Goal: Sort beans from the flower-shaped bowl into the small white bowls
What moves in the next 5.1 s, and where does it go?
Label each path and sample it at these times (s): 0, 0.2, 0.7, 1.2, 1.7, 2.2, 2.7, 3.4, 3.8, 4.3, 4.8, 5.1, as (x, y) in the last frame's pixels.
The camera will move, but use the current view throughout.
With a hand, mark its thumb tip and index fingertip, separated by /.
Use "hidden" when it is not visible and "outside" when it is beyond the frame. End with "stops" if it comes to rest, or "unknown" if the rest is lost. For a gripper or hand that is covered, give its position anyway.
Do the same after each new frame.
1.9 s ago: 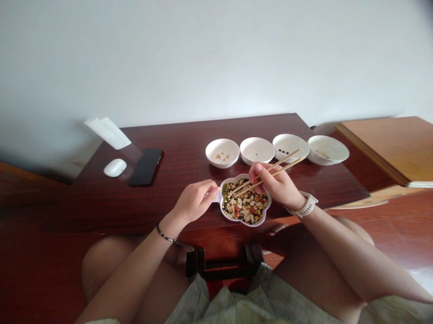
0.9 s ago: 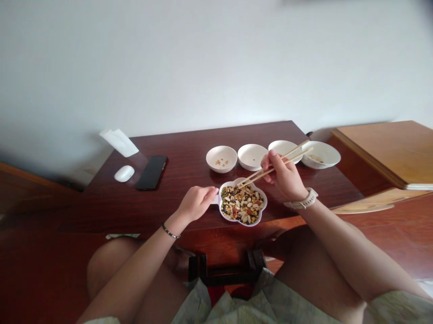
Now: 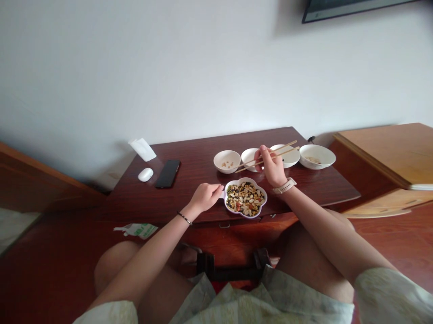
pair of wooden chopsticks: (267, 157) (267, 160) (266, 165) (273, 161) (311, 146) (374, 148) (327, 153) (263, 182) (268, 174) (270, 179) (268, 174) (269, 167)
right hand: (263, 145)/(256, 160) (262, 148)/(258, 165) (255, 158)/(255, 173) (262, 152)/(260, 170) (310, 132)/(303, 151) (375, 135)/(354, 147) (324, 136)/(314, 154) (246, 182)/(250, 194) (248, 174)/(251, 184) (258, 177)/(261, 193) (252, 174)/(252, 185) (253, 165)/(253, 178)

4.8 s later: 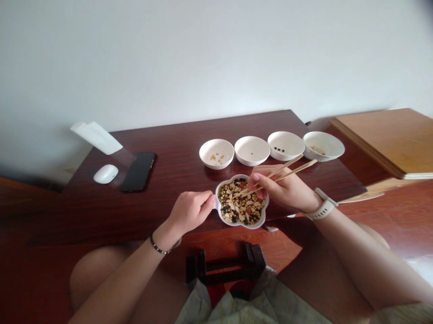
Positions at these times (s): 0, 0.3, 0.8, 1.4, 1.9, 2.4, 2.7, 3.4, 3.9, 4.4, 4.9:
pair of wooden chopsticks: (276, 176) (277, 167) (271, 168) (272, 167) (273, 172) (273, 173) (270, 175) (270, 176) (270, 178) (291, 151) (349, 130)
black bean: hidden hidden hidden hidden hidden hidden hidden hidden hidden (256, 176) (289, 142)
right hand: (253, 178)/(251, 191) (255, 164)/(253, 180) (260, 154)/(258, 173) (265, 152)/(260, 172) (264, 161)/(263, 176) (260, 160)/(263, 178) (262, 159)/(265, 177) (259, 163)/(263, 182) (261, 161)/(267, 178) (283, 132)/(287, 149) (347, 117)/(334, 129)

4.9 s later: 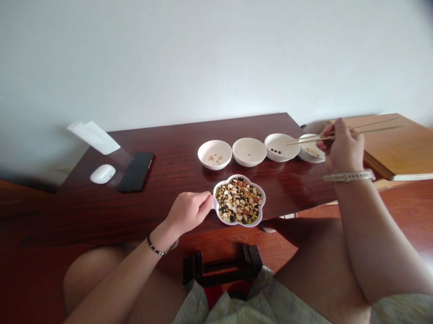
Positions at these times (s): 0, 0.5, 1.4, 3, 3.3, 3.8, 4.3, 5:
pair of wooden chopsticks: (342, 133) (325, 137) (264, 171) (342, 135) (326, 138) (279, 158) (272, 162) (265, 162)
black bean: (286, 144) (279, 152) hidden hidden hidden hidden hidden hidden
right hand: (339, 121)/(327, 132) (315, 123)/(309, 139) (254, 158)/(257, 176) (340, 120)/(336, 132) (324, 122)/(321, 134) (274, 141)/(272, 159) (269, 147)/(262, 164) (259, 149)/(256, 167)

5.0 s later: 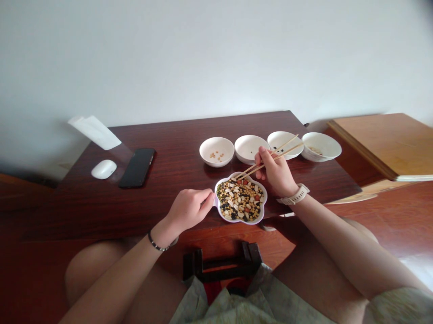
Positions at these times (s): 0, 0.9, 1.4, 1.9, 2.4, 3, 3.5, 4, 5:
pair of wooden chopsticks: (267, 160) (322, 138) (328, 136) (328, 136) (327, 136) (328, 136) (316, 137) (259, 158) (252, 158)
black bean: (231, 180) (273, 150) hidden hidden hidden hidden hidden hidden hidden
right hand: (261, 147)/(258, 164) (318, 116)/(308, 137) (323, 118)/(314, 137) (322, 121)/(313, 136) (319, 121)/(312, 137) (324, 121)/(316, 136) (310, 117)/(305, 135) (245, 146)/(249, 166) (241, 148)/(244, 166)

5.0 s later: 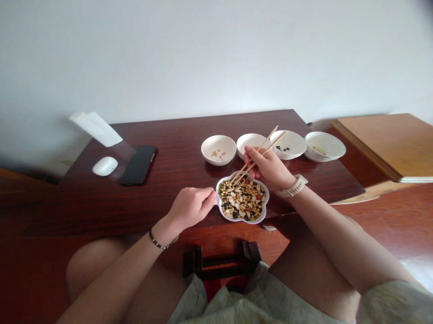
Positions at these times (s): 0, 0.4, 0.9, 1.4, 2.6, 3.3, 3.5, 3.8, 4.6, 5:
pair of wooden chopsticks: (256, 157) (255, 159) (257, 156) (260, 156) (263, 155) (321, 138) (353, 139) (398, 140) (292, 149) (266, 160)
pale flat seed: hidden hidden hidden hidden (234, 184) (273, 161) (297, 153) (327, 142) hidden hidden
right hand: (245, 145)/(247, 164) (245, 146)/(247, 165) (247, 144)/(249, 164) (250, 143)/(251, 163) (251, 141)/(254, 162) (317, 117)/(315, 139) unknown

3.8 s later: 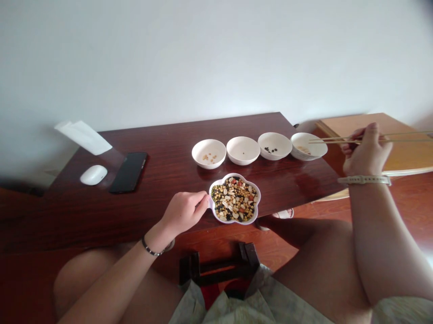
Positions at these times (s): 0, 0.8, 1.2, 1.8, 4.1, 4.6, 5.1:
pair of wooden chopsticks: (370, 139) (277, 151) (253, 162) (255, 160) hidden (410, 191) (426, 192)
right hand: (376, 126)/(360, 137) (271, 133)/(269, 152) (242, 150)/(244, 168) (243, 148)/(246, 168) unknown

